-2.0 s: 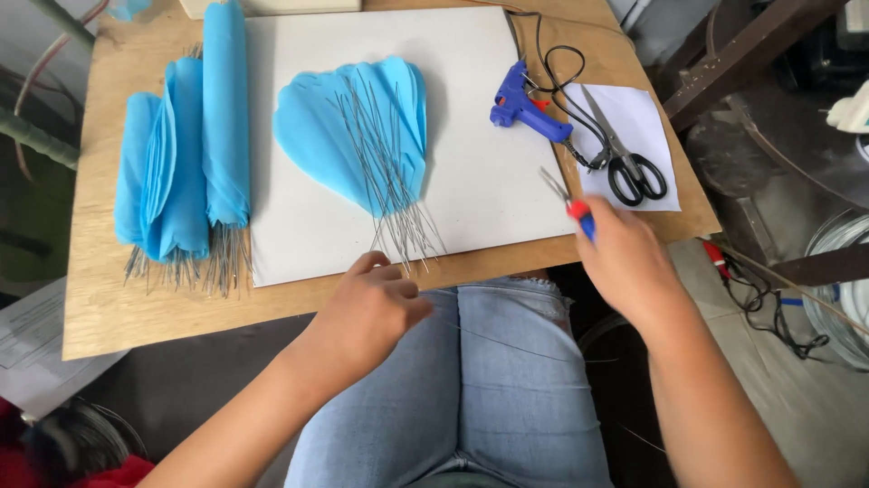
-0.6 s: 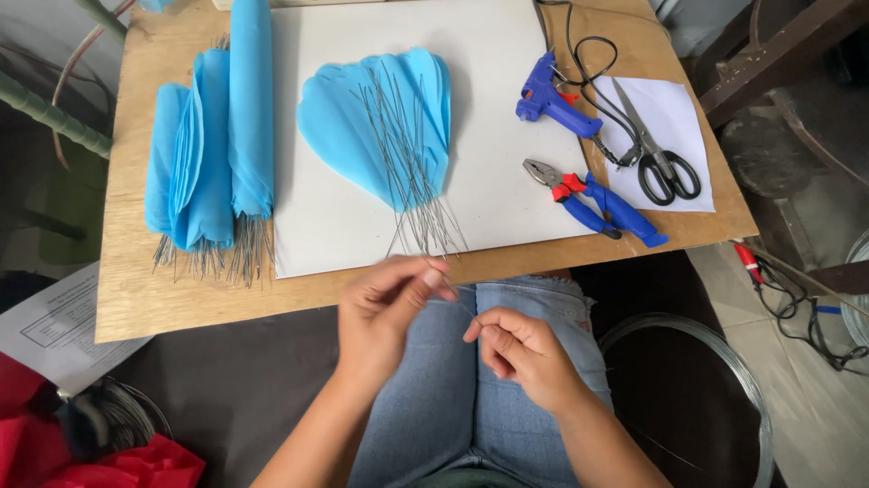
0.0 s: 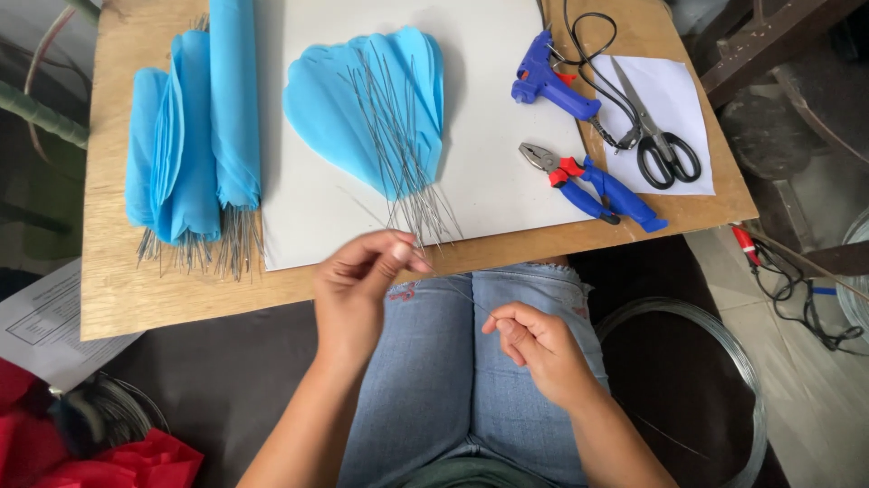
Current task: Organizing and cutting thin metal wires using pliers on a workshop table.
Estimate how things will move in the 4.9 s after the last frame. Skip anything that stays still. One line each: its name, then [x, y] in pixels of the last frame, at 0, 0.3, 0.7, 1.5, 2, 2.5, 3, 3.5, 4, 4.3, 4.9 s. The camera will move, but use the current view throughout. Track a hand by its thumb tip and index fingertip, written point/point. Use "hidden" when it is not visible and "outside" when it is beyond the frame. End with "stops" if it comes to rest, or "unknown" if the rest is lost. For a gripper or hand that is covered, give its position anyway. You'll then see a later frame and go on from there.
bundle of thin cut wires: [399, 153] [399, 153] [399, 153] [399, 153] [396, 146] [389, 137] [390, 153] stops
long thin wire strand: [455, 291] [409, 261] [412, 267] [492, 227] [498, 234] [496, 233] [496, 234] [502, 233] [498, 251] [490, 305] [458, 317]
short thin wire: hidden hidden hidden hidden hidden hidden hidden hidden [487, 212] [473, 240] [445, 295]
left hand: [403, 247]/[410, 242] [349, 227]/[350, 223] [344, 222]/[344, 217] [401, 174]/[390, 180] [412, 170]/[395, 181] [395, 175]/[387, 177] [372, 159]/[360, 168] [316, 164]/[320, 177] [478, 278]/[480, 285] [486, 296]/[474, 299] [425, 262]/[437, 250]
right hand: [503, 321]/[487, 333] [512, 324]/[498, 338] [514, 334]/[500, 347] [521, 282]/[499, 282] [525, 285]/[503, 285] [528, 293]/[505, 293] [528, 295]/[506, 296] [532, 294]/[510, 296] [513, 296]/[498, 296] [505, 317]/[499, 322] [487, 352]/[478, 338]

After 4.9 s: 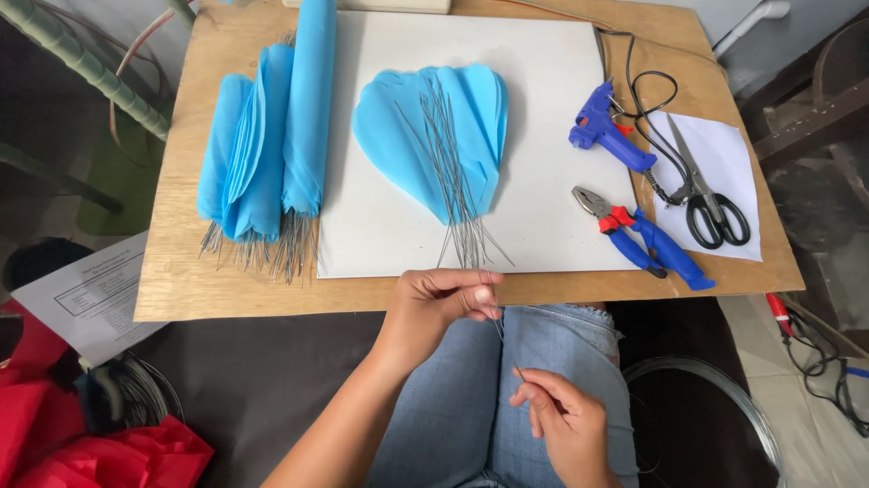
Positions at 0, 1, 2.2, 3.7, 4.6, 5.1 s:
long thin wire strand: [508, 350] [523, 374] [541, 367] [526, 370] [525, 363] [523, 359]
short thin wire: [497, 325] [519, 355] [536, 353] [525, 364] [523, 353] [526, 340]
left hand: [488, 292]/[498, 281] [516, 338]/[530, 331] [535, 362]/[537, 340] [524, 347]/[529, 339] [525, 340]/[528, 335] [531, 331]/[533, 332]
right hand: [528, 388]/[520, 373] [530, 398]/[520, 397] [548, 375]/[544, 372] [528, 379]/[530, 377] [529, 371]/[523, 369] [525, 372]/[524, 375]

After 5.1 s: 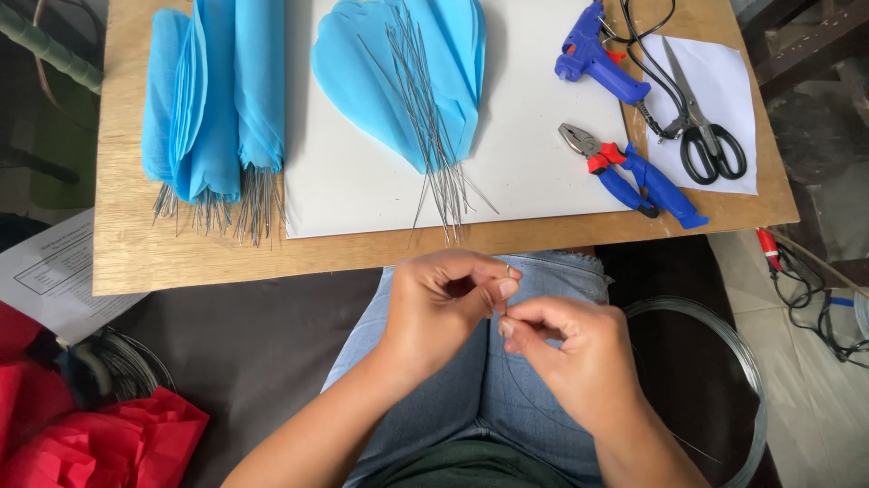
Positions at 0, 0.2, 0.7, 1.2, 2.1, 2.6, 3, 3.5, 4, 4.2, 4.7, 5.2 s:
blue and red pliers: [616, 163] [616, 163] [616, 163] [616, 163] [616, 163] [616, 163] [616, 163] [616, 163] [616, 163] [615, 164] [646, 234] [571, 407]
long thin wire strand: [504, 312] [527, 303] [551, 313] [529, 302] [541, 291] [528, 277] [503, 280] [511, 324] [520, 311] [516, 315] [488, 344] [550, 339]
short thin wire: [506, 291] [531, 275] [552, 264] [498, 247] [507, 206] [409, 186] [390, 188] [384, 326] [380, 334] [384, 335] [348, 332] hidden
left hand: [511, 282]/[513, 282] [525, 295]/[528, 274] [553, 339]/[553, 343] [525, 280]/[527, 283] [559, 307]/[557, 308] [515, 269]/[514, 272] [480, 259]/[479, 262] [523, 341]/[506, 331] [506, 316]/[516, 320] [499, 316]/[506, 330] [459, 335]/[475, 346] [530, 339]/[541, 353]
right hand: [506, 324]/[505, 327] [527, 313]/[528, 316] [551, 284]/[550, 291] [534, 309]/[532, 313] [550, 277]/[541, 273] [533, 289]/[536, 285] [515, 293]/[515, 295] [534, 322]/[529, 334] [541, 299]/[545, 271] [595, 188]/[625, 150] [651, 239]/[652, 252] [591, 408]/[551, 403]

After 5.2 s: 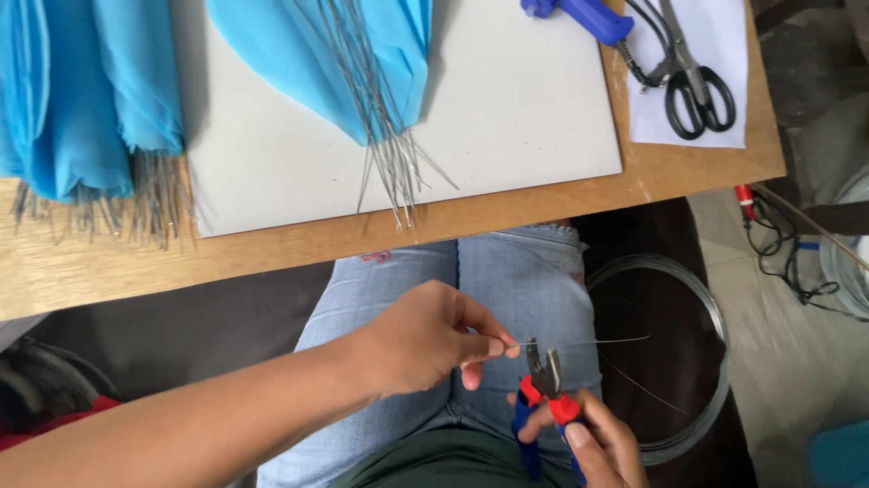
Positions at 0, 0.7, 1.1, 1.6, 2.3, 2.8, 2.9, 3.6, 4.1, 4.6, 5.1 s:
blue and red pliers: [549, 404] [549, 395] [556, 402] [558, 402] [546, 366] [551, 345] [546, 371] [497, 349] [454, 377] stops
bundle of thin cut wires: [375, 95] [375, 95] [375, 95] [375, 95] [375, 95] [375, 95] [375, 95] [375, 95] [375, 95] [368, 84] [344, 79]
long thin wire strand: [523, 344] [544, 363] [549, 371] [548, 363] [534, 339] [524, 327] [535, 340] [442, 184] [437, 252] hidden hidden
left hand: [500, 346]/[513, 360] [536, 366]/[529, 391] [521, 380]/[529, 403] [521, 371]/[536, 383] [523, 345]/[530, 364] [514, 358]/[512, 340] [522, 405]/[511, 360] [471, 285]/[448, 303] [339, 217]/[325, 159] [377, 201]/[365, 135] [403, 161]/[432, 144]
right hand: [570, 420]/[526, 408] [570, 412]/[533, 383] [568, 416]/[533, 394] [561, 413]/[546, 372] [514, 358]/[519, 377] [517, 338]/[525, 341] [519, 364]/[517, 372] [507, 341]/[517, 329] [427, 181]/[459, 176] [430, 151]/[446, 142] [418, 175]/[400, 196]

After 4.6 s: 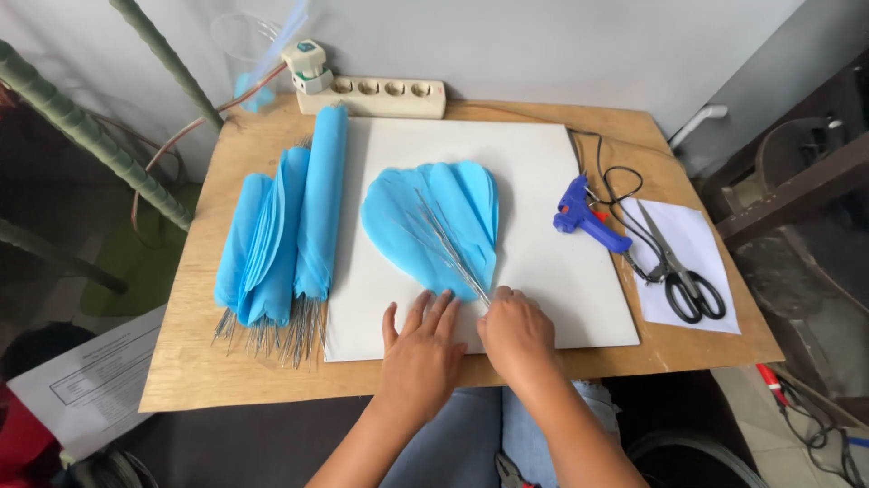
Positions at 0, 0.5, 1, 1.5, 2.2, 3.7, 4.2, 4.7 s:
bundle of thin cut wires: [464, 274] [480, 284] [429, 275] [409, 282] [391, 287] [409, 289] [436, 288] [438, 290]
left hand: [456, 347]/[455, 302] [492, 323]/[506, 313] [447, 307]/[462, 318] [428, 311]/[440, 325] [412, 313]/[427, 320] [426, 333]/[438, 339] [449, 336]/[465, 350] [448, 337]/[463, 346]
right hand: [491, 315]/[502, 310] [494, 332]/[481, 344] [463, 338]/[478, 348] [462, 396]/[474, 398] [512, 292]/[513, 303] [555, 181]/[559, 189] [452, 302]/[454, 300] [453, 307]/[457, 308]

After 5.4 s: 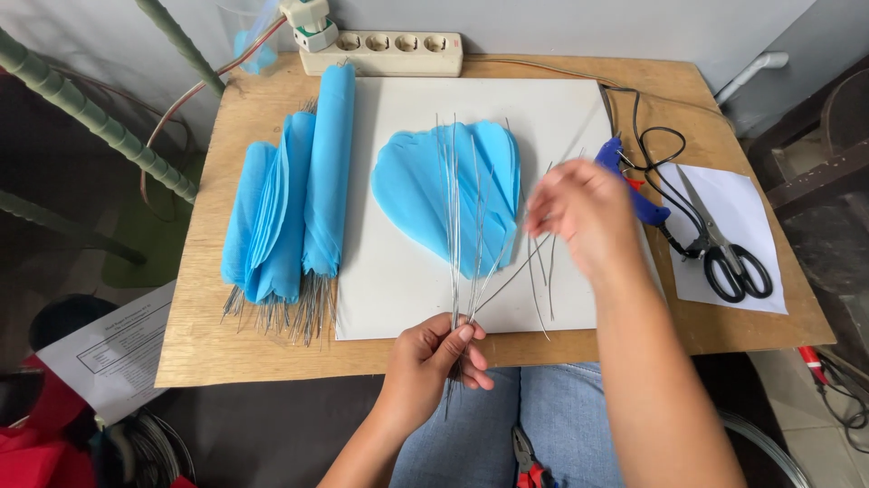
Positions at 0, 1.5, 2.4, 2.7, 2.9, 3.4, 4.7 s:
bundle of thin cut wires: [460, 271] [448, 270] [424, 260] [452, 253] [466, 253] [449, 254] [475, 247]
left hand: [467, 326]/[482, 340] [458, 321]/[475, 338] [433, 318]/[450, 324] [448, 319]/[463, 320] [440, 316]/[461, 313] [428, 307]/[449, 304] [443, 314]/[462, 313]
right hand: [547, 184]/[547, 190] [529, 191]/[539, 195] [540, 191]/[565, 185] [454, 272]/[456, 273] [457, 270]/[460, 276] [472, 258]/[470, 260] [478, 240]/[485, 241]

